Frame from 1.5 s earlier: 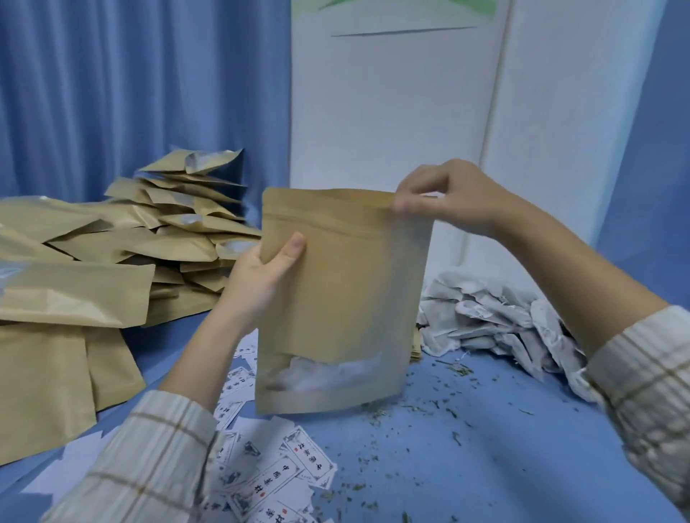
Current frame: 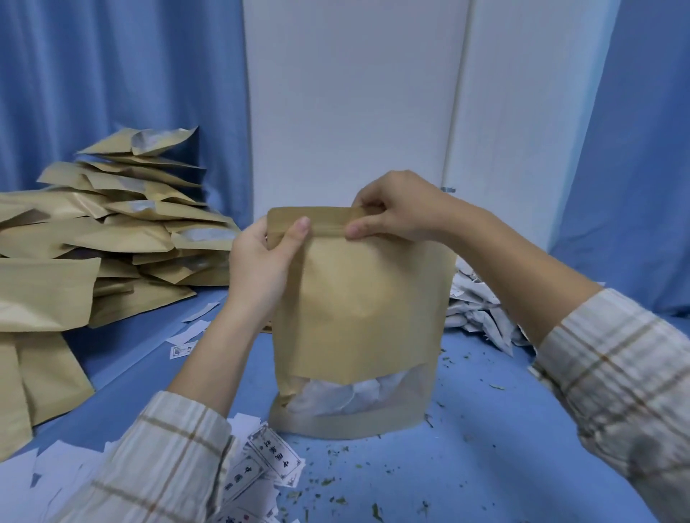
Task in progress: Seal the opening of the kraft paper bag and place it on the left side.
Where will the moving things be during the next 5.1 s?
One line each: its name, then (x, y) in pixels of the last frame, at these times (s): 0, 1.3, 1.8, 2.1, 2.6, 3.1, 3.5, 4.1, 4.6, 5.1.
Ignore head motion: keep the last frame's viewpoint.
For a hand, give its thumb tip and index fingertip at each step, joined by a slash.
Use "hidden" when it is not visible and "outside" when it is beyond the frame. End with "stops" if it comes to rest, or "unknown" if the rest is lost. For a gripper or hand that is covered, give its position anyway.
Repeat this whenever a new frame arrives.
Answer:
kraft paper bag with window: (356, 321) (363, 323) (338, 336) (334, 337) (332, 333) (347, 339) (337, 352) (319, 345) (280, 322) outside
left hand: (305, 215)/(307, 226) (292, 215)/(281, 238) (263, 211)/(250, 239) (251, 216)/(241, 242) (297, 277)/(286, 266) (313, 255)/(305, 246) (280, 230)/(286, 232) (285, 375)/(280, 376) (172, 324)/(208, 326) (89, 261)/(114, 261)
right hand: (341, 233)/(357, 230) (349, 240)/(369, 233) (369, 233)/(408, 227) (394, 236)/(417, 232) (387, 252)/(389, 234) (338, 223)/(352, 222) (352, 250)/(378, 241) (369, 332)/(360, 332) (340, 326)/(336, 316) (99, 223)/(95, 244)

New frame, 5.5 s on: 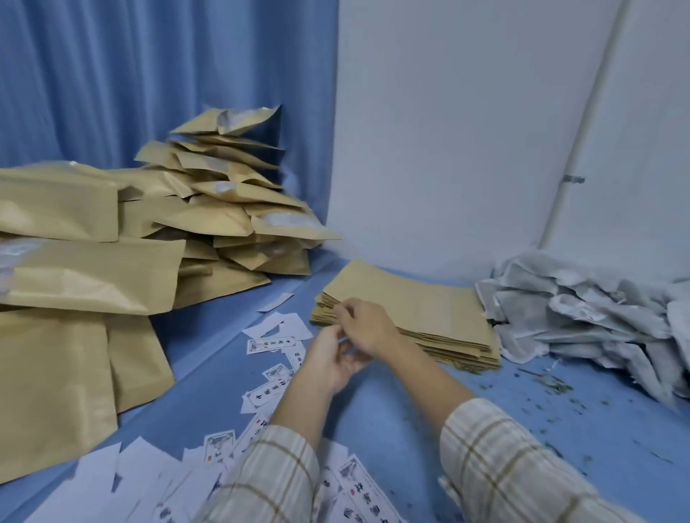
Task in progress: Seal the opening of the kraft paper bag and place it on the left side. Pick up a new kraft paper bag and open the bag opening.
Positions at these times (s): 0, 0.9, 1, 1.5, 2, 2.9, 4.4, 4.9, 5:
kraft paper bag with window: (410, 302) (368, 297) (339, 283) (407, 286) (412, 371) (430, 378) hidden hidden hidden
left hand: (353, 328)/(365, 324) (399, 308)/(413, 316) (385, 297)/(398, 300) (317, 334)/(359, 273) (448, 400)/(402, 313) (472, 345)/(480, 378) unknown
right hand: (338, 306)/(336, 314) (410, 334)/(402, 329) (410, 338)/(394, 317) (524, 245)/(483, 260) (470, 345)/(476, 348) (487, 359)/(507, 376) unknown

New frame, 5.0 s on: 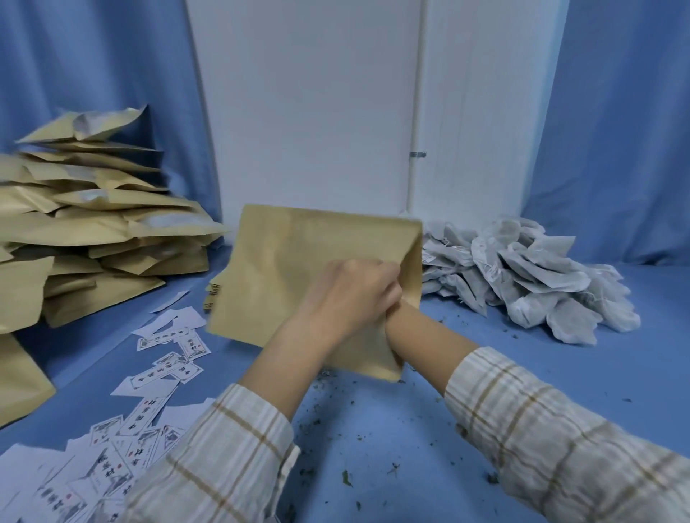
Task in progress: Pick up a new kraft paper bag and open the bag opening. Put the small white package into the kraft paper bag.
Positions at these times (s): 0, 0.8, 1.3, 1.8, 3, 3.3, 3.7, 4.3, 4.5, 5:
kraft paper bag with window: hidden (316, 298) (408, 316) (400, 323) (407, 325) (425, 316) (413, 315) (432, 325) (428, 320) (407, 322)
small white package: hidden (581, 316) (559, 301) (536, 287) (545, 283) (524, 290) (516, 308) hidden hidden hidden

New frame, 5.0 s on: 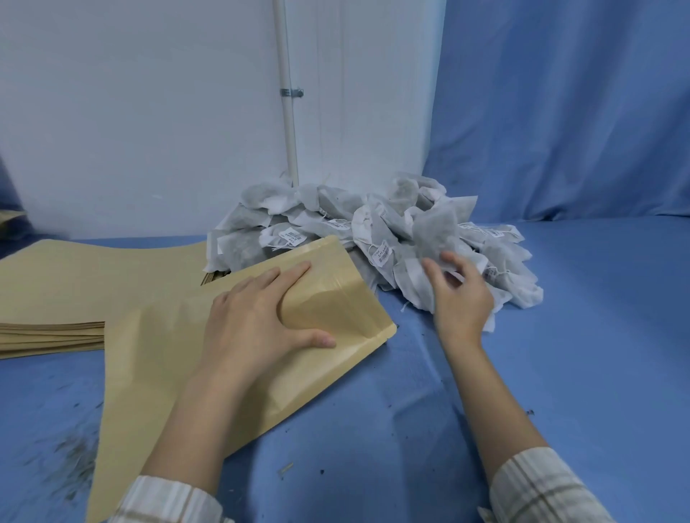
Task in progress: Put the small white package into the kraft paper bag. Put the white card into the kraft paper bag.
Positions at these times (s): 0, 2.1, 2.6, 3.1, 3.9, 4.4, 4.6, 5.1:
kraft paper bag with window: (232, 356) (203, 378) outside hidden hidden outside outside hidden
left hand: (341, 341)/(311, 257) (367, 452)/(381, 312) outside outside outside unknown

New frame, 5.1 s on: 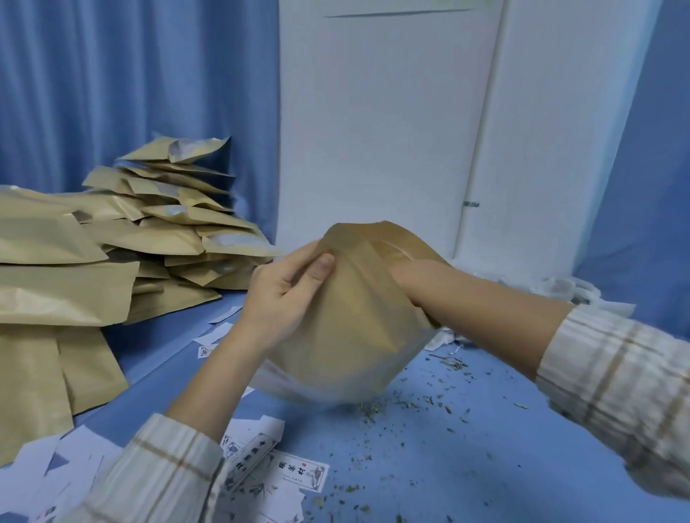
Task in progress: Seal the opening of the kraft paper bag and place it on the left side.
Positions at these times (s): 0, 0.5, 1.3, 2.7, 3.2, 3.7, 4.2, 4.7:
kraft paper bag with window: (345, 318) (364, 287) (405, 349) (424, 337) (411, 327) (410, 329) (417, 331) (440, 349)
left hand: (332, 252)/(344, 245) (291, 201)/(313, 206) (358, 244)/(356, 248) (386, 239)/(380, 245) (364, 234)/(357, 232) (356, 236)/(349, 236) (376, 229)/(377, 236) (361, 234)/(370, 254)
right hand: (362, 298)/(386, 304) (410, 233)/(416, 222) (424, 261)/(422, 245) (391, 260)/(399, 252) (426, 257)/(460, 259) (460, 261)/(484, 265) (383, 256)/(415, 251) (421, 243)/(475, 252)

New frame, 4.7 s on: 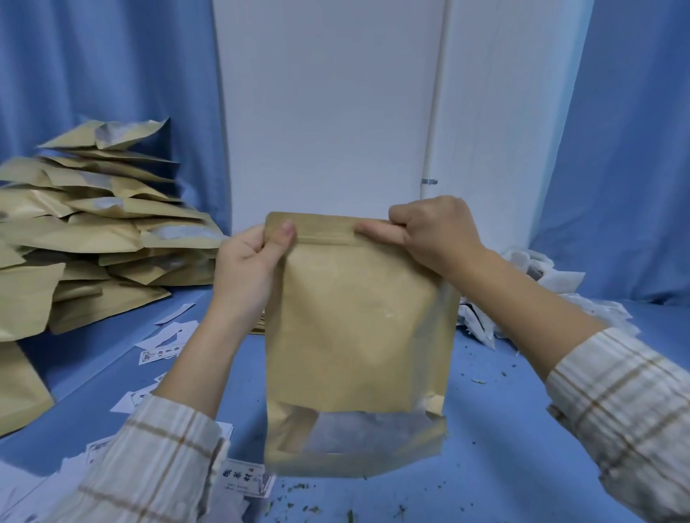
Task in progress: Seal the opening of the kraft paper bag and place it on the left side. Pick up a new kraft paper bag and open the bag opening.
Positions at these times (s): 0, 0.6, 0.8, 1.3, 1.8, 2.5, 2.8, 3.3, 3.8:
kraft paper bag with window: (358, 345) (323, 362) (321, 336) (246, 314) outside hidden hidden hidden hidden
kraft paper bag with window: hidden hidden hidden (356, 289) (356, 289) (287, 289) (290, 291) (247, 261) (267, 296)
left hand: (289, 218)/(300, 240) (271, 291)/(274, 294) (252, 259)/(277, 269) (149, 319)/(204, 324) outside/(43, 258) (253, 317)/(258, 326) (277, 320)/(282, 325) (252, 289)/(254, 285) (208, 341)/(236, 278)
right hand: (359, 223)/(415, 231) (397, 319)/(385, 307) (378, 343)/(368, 330) (310, 320)/(295, 320) outside (277, 328)/(288, 297) (294, 334)/(298, 330) (274, 323)/(254, 311) (335, 276)/(328, 283)

